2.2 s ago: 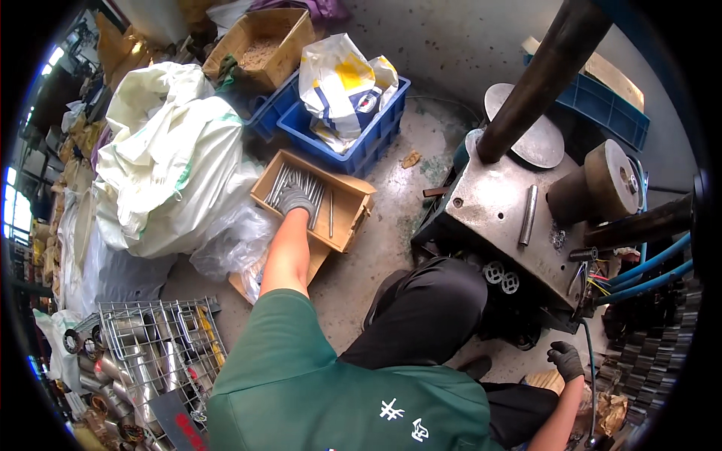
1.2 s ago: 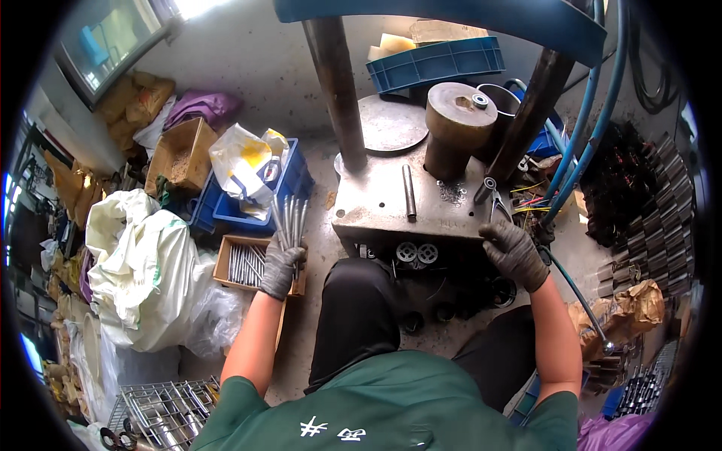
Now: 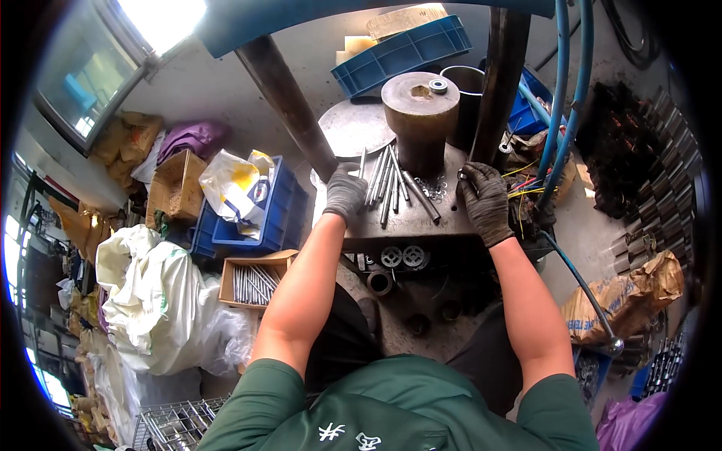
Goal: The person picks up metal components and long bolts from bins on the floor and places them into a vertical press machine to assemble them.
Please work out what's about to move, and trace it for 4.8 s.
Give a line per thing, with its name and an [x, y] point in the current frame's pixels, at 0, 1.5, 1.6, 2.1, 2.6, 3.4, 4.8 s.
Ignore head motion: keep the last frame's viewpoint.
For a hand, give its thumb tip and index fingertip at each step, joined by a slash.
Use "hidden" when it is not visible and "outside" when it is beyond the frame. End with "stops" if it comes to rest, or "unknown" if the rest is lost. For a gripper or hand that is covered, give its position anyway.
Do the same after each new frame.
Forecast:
steel shaft: [362, 165] [471, 207] [472, 207] [423, 270] hidden hidden [462, 259]
round perforated metal rotor: [413, 256] [413, 256] [413, 256] [413, 256] [418, 253] [432, 262] [418, 95]
left hand: [360, 180]/[358, 166] [459, 245]/[463, 229] [455, 234]/[455, 219] [414, 258]/[418, 262] [406, 246]/[406, 244] [404, 246]/[405, 249] [469, 279]/[473, 275]
right hand: [467, 181]/[468, 168] [470, 203]/[460, 199] [471, 201]/[464, 193] [459, 225]/[454, 211] [433, 257]/[433, 249] [421, 279]/[441, 252] [423, 82]/[437, 71]

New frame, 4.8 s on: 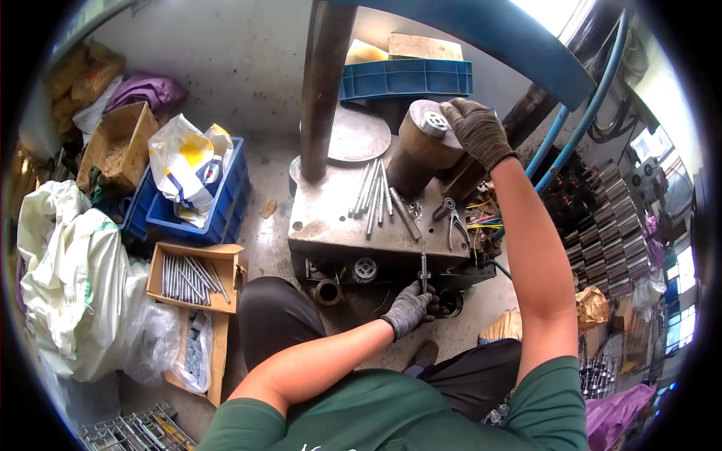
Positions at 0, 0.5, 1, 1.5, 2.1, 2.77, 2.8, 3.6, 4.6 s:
steel shaft: [424, 276] [428, 271] [424, 270] [412, 272] [405, 237] [410, 101] [413, 101] [412, 105] [420, 92]
steel tube sleeve: [405, 214] [405, 214] [404, 216] [404, 209] [393, 186] [336, 62] [338, 61] [355, 54] [370, 42]
small ring bearing: hidden [479, 149] [441, 232] stops
blue press lever with ball knob: [535, 301] [535, 301] [535, 301] [535, 298] [550, 275] [551, 257] [552, 257] [553, 308] [553, 308]
left hand: [430, 295]/[434, 291] [441, 280]/[440, 279] [436, 270]/[434, 270] [421, 279]/[422, 275] [414, 243]/[411, 233] [418, 101]/[405, 74] [420, 99]/[406, 72] [420, 102]/[410, 93] [426, 87]/[418, 75]
right hand: [444, 113]/[453, 106] [476, 153]/[481, 150] [448, 243]/[452, 238] [551, 326]/[559, 311] [589, 253]/[594, 244] [585, 216]/[587, 211] [586, 217]/[588, 213] [496, 229]/[499, 207] [431, 123]/[445, 105]

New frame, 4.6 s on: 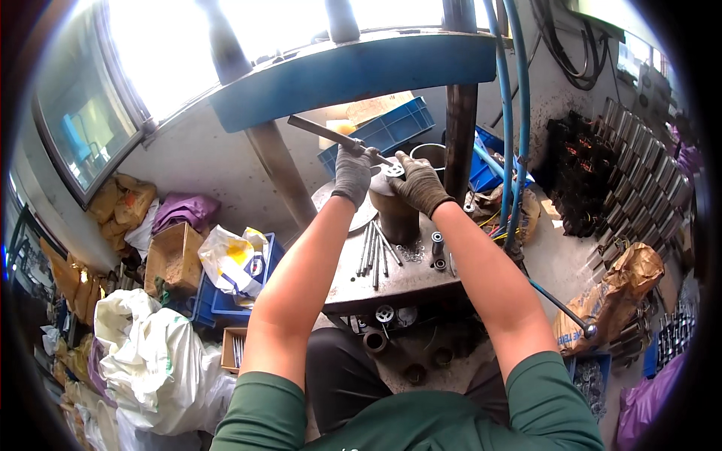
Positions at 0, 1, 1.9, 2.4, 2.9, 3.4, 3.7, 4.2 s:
steel shaft: [372, 156] [375, 157] [383, 150] [383, 153] [381, 149] [389, 149] [393, 149] [395, 148]
steel tube sleeve: [322, 132] [333, 123] [371, 93] [368, 99] [365, 96] [377, 99] [382, 99] [385, 97]
blue press lever with ball knob: [557, 302] [557, 264] [551, 251] [550, 286] [548, 286] [544, 294] [540, 305] [536, 313]
left hand: [375, 149]/[365, 143] [374, 150]/[363, 142] [387, 143]/[380, 133] [389, 148]/[384, 145] [389, 143]/[389, 146] [398, 147]/[399, 151] stops
right hand: [392, 177]/[400, 154] [576, 234]/[575, 212] [564, 207]/[567, 203] [564, 310]/[566, 293] [561, 319]/[561, 303] [553, 339]/[554, 324] [548, 357]/[550, 346] [542, 368]/[550, 363]

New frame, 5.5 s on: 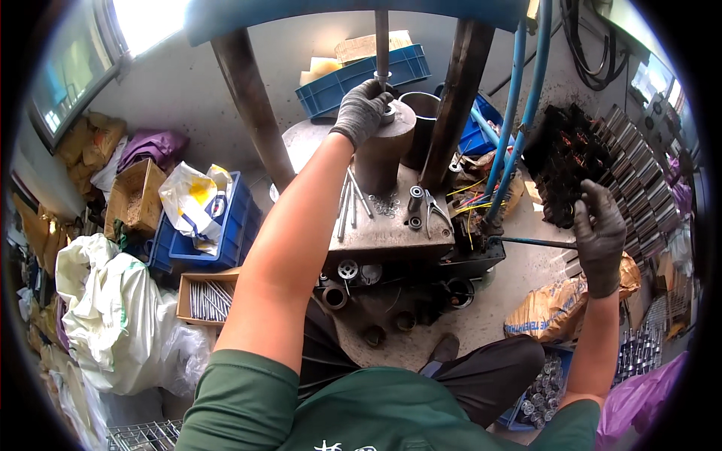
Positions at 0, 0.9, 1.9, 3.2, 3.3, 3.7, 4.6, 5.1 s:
steel shaft: [382, 90] [381, 93] [383, 102] [383, 105] [382, 103] [383, 105] [379, 285] [340, 249]
steel tube sleeve: [382, 42] [377, 45] [381, 52] [380, 57] [379, 56] [377, 54] [367, 228] [360, 227]
round perforated metal rotor: [386, 115] [386, 115] [386, 115] [386, 115] [386, 115] [387, 113] [381, 283] [343, 251]
blue press lever with ball knob: [540, 242] [515, 286] [515, 293] [529, 272] [538, 256] [533, 225] [534, 281] [534, 281]
left hand: [390, 95]/[393, 88] [386, 97]/[385, 88] [383, 83]/[385, 81] [385, 87]/[386, 83] [384, 86]/[385, 83] [385, 89]/[386, 82] [374, 247]/[382, 257] [330, 229]/[335, 231]
right hand: [582, 207]/[584, 186] [522, 344]/[525, 330] [518, 355]/[527, 353] [562, 283]/[564, 269] [578, 232]/[582, 216] [567, 153]/[572, 148] [467, 299]/[473, 280] [425, 285]/[423, 274]

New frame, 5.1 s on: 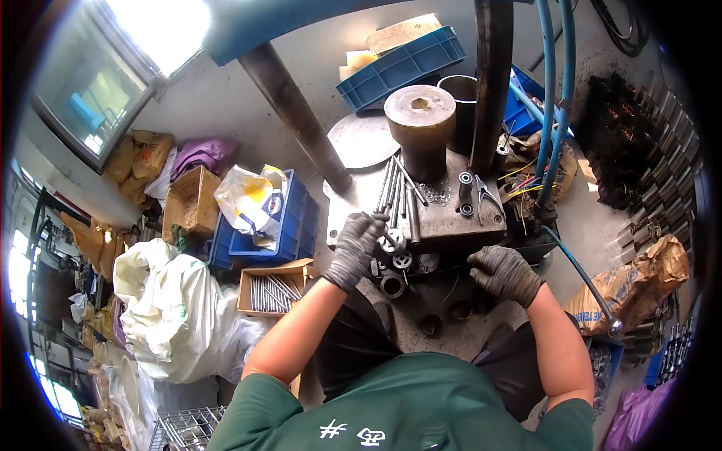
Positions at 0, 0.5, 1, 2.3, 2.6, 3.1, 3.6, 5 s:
steel shaft: [389, 239] [325, 195] [340, 190] stops
steel shaft: hidden hidden hidden [458, 244] [460, 241] [459, 246] [373, 188] [446, 274]
round perforated metal rotor: [391, 241] [330, 194] [348, 189] stops
round perforated metal rotor: [402, 259] [402, 259] [402, 259] [402, 259] [402, 259] [402, 259] [402, 259] [432, 105]
left hand: [380, 219]/[385, 221] [326, 193]/[330, 196] [378, 216]/[376, 202] [456, 267]/[461, 258] [455, 269]/[459, 255] [452, 269]/[458, 253] [391, 195]/[397, 188] [458, 286]/[457, 288]
right hand: [475, 273]/[474, 261] [472, 242]/[470, 234] [471, 198]/[470, 183] [475, 208]/[469, 195] [468, 207]/[459, 205] [464, 220]/[457, 220] [433, 266]/[432, 264] [435, 109]/[444, 91]

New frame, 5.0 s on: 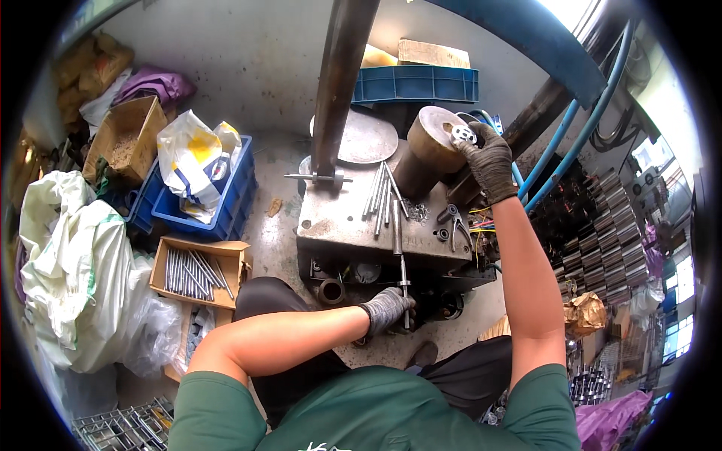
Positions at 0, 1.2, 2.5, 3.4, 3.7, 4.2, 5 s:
steel shaft: [405, 290] [395, 284] [427, 93] [435, 99] [441, 103] [444, 101] [447, 109]
steel tube sleeve: [397, 228] [391, 224] [385, 37] [443, 46] [449, 52] [454, 57] [458, 66]
blue press lever with ball knob: hidden [533, 301] [556, 265] [534, 297] [516, 304] stops
left hand: [416, 303]/[414, 305] [407, 291]/[405, 292] [429, 86]/[425, 69] [441, 97]/[443, 86] [445, 98]/[443, 99] [451, 100]/[447, 102] [457, 104]/[456, 104]
right hand: [458, 139]/[468, 128] [559, 310]/[568, 294] [591, 221]/[601, 213] [553, 317]/[563, 299] [521, 350]/[525, 337] [512, 360]/[516, 357] [523, 358]/[523, 347]

